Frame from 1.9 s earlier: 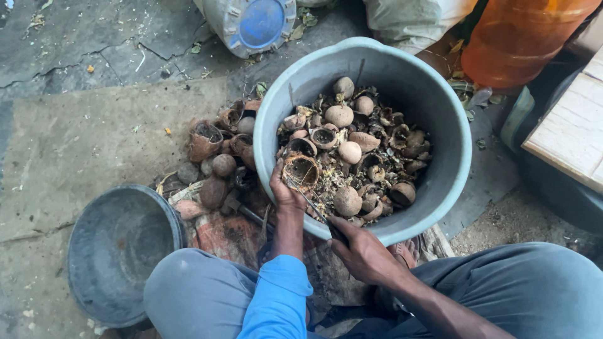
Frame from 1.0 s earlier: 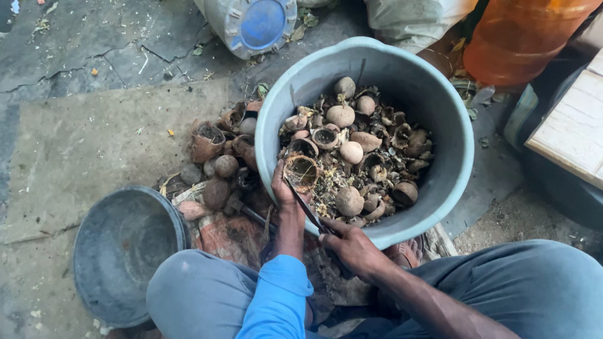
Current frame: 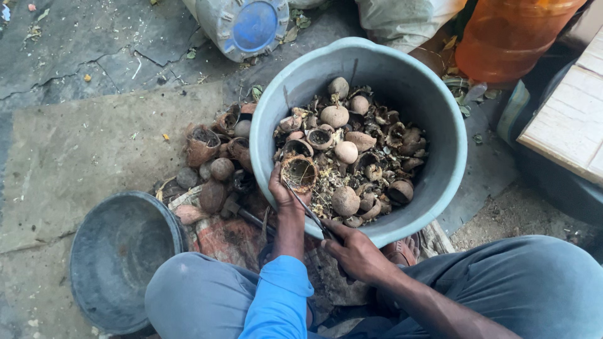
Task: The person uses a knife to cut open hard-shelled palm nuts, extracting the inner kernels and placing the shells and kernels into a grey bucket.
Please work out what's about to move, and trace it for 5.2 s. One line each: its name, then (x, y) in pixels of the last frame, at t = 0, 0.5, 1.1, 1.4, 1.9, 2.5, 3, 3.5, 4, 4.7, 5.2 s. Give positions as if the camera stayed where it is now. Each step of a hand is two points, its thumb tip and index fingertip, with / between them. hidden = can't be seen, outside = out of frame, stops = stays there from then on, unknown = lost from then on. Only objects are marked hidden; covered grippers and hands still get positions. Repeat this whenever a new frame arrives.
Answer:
opened brown fibrous nut shell: (299, 173) (304, 175) (300, 173) (309, 174) (305, 177) (308, 177) (313, 177) (312, 178) (309, 177) (303, 172) (301, 170)
dark-handled knife: (317, 220) (311, 213) (328, 207) (337, 195) (345, 217) (329, 209) (338, 205) (341, 212) (338, 210) (327, 211) (335, 212)
left hand: (275, 160)/(291, 151) (279, 158)/(292, 150) (277, 163)/(296, 151) (284, 158)/(305, 146) (280, 165)/(301, 152) (282, 162)/(299, 152) (294, 161)/(308, 153) (291, 162)/(310, 153) (286, 161)/(307, 152) (278, 159)/(288, 150) (279, 160)/(287, 150)
right hand: (322, 240)/(321, 216) (319, 226)/(319, 204) (332, 222)/(330, 194) (348, 218)/(343, 198) (364, 247)/(351, 218) (342, 236)/(333, 211) (357, 229)/(342, 209) (361, 231)/(344, 210) (360, 231)/(341, 208) (341, 232)/(332, 207) (355, 230)/(343, 210)

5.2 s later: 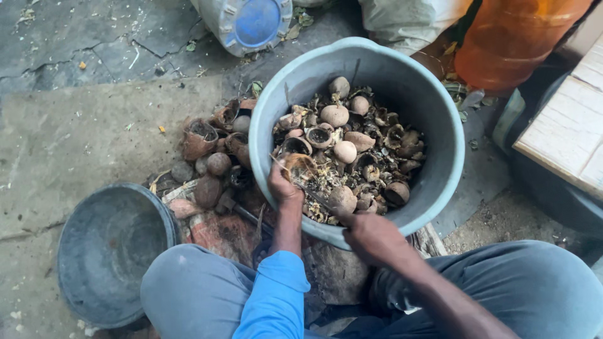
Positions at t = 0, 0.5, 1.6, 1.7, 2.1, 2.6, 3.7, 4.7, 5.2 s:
opened brown fibrous nut shell: (299, 169) (298, 168) (296, 164) (294, 162) (297, 153) (307, 142) (307, 164) (311, 165) (314, 158)
dark-handled knife: (332, 211) (330, 208) (337, 181) (339, 187) (328, 196) (340, 181) (325, 216) (320, 217) (332, 212)
left hand: (277, 157)/(285, 148) (278, 158)/(284, 149) (280, 153)/(289, 148) (284, 153)/(292, 151) (283, 141)/(293, 132) (303, 131)/(304, 119) (281, 150)/(298, 135) (294, 155)/(304, 144) (307, 152)/(312, 139)
right hand: (351, 229)/(339, 210) (340, 228)/(331, 206) (353, 205)/(344, 184) (349, 205)/(343, 184) (335, 211)/(330, 194) (346, 209)/(339, 186) (345, 240)/(339, 223) (332, 240)/(332, 230) (339, 228)/(339, 217)

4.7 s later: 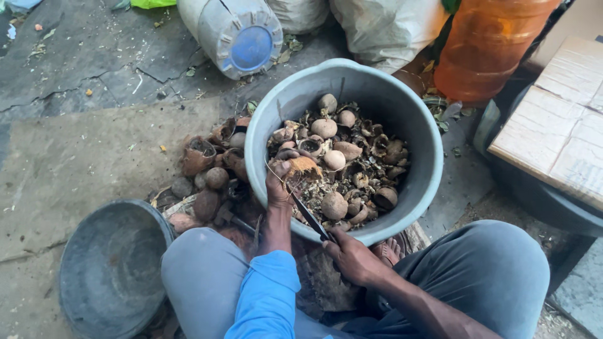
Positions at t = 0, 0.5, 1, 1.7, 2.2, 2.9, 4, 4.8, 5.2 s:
opened brown fibrous nut shell: (302, 172) (306, 167) (305, 168) (300, 166) (294, 167) (300, 181) (286, 175) (303, 179) (299, 181)
dark-handled knife: (314, 222) (324, 217) (324, 202) (327, 197) (327, 212) (324, 216) (328, 220) stops
left hand: (287, 164)/(295, 154) (298, 161)/(303, 149) (284, 156)/(292, 142) (283, 155)/(292, 142) (276, 155)/(290, 142) (286, 168)/(303, 161) (269, 165)/(283, 154) (289, 167)/(295, 163) (287, 168)/(294, 159)
right hand: (326, 243)/(325, 235) (331, 231)/(332, 222) (334, 227)/(339, 209) (332, 214)/(334, 202) (334, 227)/(337, 216) (335, 236)/(339, 237) (339, 237)/(340, 226) (335, 229)/(345, 227) (336, 235)/(348, 235)

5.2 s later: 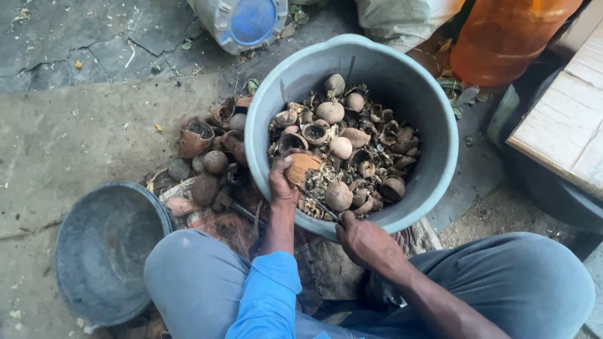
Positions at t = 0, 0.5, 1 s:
opened brown fibrous nut shell: (302, 169) (292, 164) (301, 166)
dark-handled knife: (330, 213) (332, 205) (332, 200)
left hand: (290, 156)/(297, 146) (274, 151)/(283, 144) (285, 153)/(291, 145)

